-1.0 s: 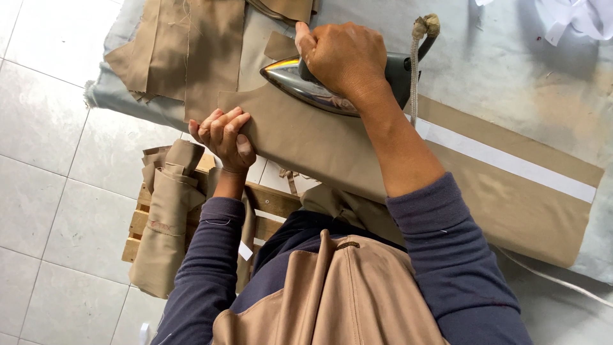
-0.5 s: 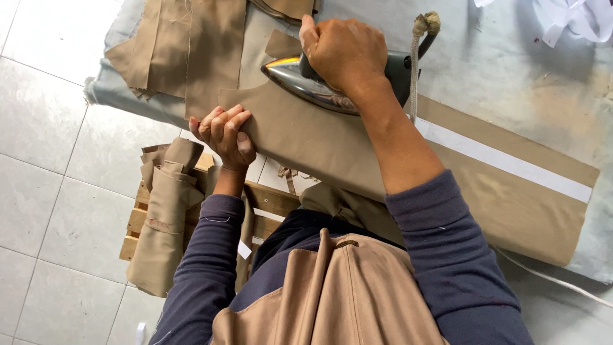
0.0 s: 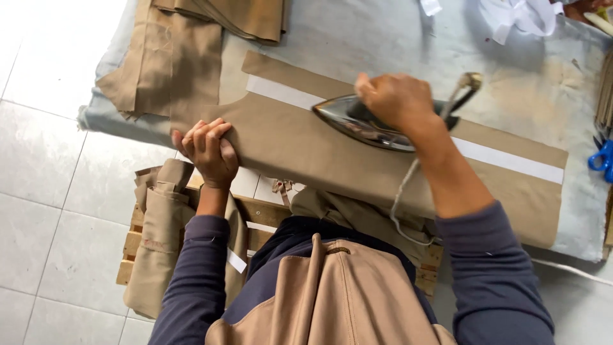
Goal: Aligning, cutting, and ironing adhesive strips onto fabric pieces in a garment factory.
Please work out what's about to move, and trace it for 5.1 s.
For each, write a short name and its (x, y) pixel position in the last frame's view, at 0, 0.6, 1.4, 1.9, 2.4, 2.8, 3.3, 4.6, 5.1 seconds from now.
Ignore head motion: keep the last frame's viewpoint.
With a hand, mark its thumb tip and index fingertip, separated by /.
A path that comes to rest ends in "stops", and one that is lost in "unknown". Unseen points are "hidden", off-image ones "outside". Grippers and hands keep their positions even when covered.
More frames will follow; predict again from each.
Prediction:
steel clothes iron with dark handle: (383, 123) (400, 126) (487, 150) (543, 175) (554, 171) (541, 99) (537, 91) (537, 91) (535, 114)
long tan fabric panel with white adhesive strip: (374, 155) (374, 155) (374, 155) (374, 155) (374, 155) (374, 155) (379, 155) (391, 171) (378, 163)
left hand: (226, 140)/(231, 127) (314, 124)/(303, 93) (395, 164)/(401, 133) (408, 178)/(406, 141) (405, 156)/(409, 124) (403, 137)/(404, 108) (394, 113)/(410, 89) (392, 150)/(405, 141) (394, 142)/(405, 129)
right hand: (357, 81)/(370, 102) (386, 85)/(392, 108) (494, 114)/(494, 122) (567, 139)/(555, 148) (596, 141)/(571, 153) (576, 64)/(568, 73) (521, 144)/(521, 117) (565, 180)/(558, 174) unknown

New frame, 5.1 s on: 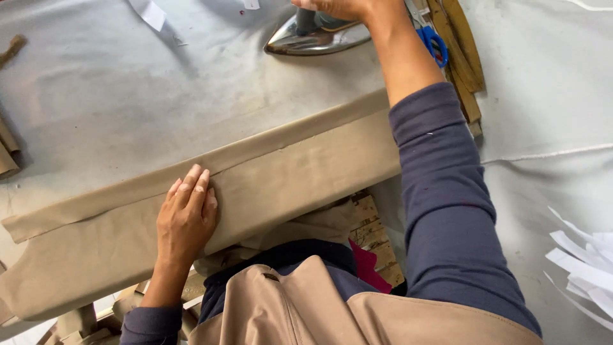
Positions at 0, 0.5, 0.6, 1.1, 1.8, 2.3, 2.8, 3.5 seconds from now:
steel clothes iron with dark handle: (342, 55) (358, 70) (358, 77) (357, 111) (283, 127) (226, 157) (158, 170) (127, 182)
left hand: (210, 188)/(209, 171) (209, 185)/(208, 171) (208, 185)/(209, 171) (208, 193)/(199, 175) (189, 205)/(180, 188) (65, 240)/(37, 232) (24, 266)/outside (9, 278)/outside

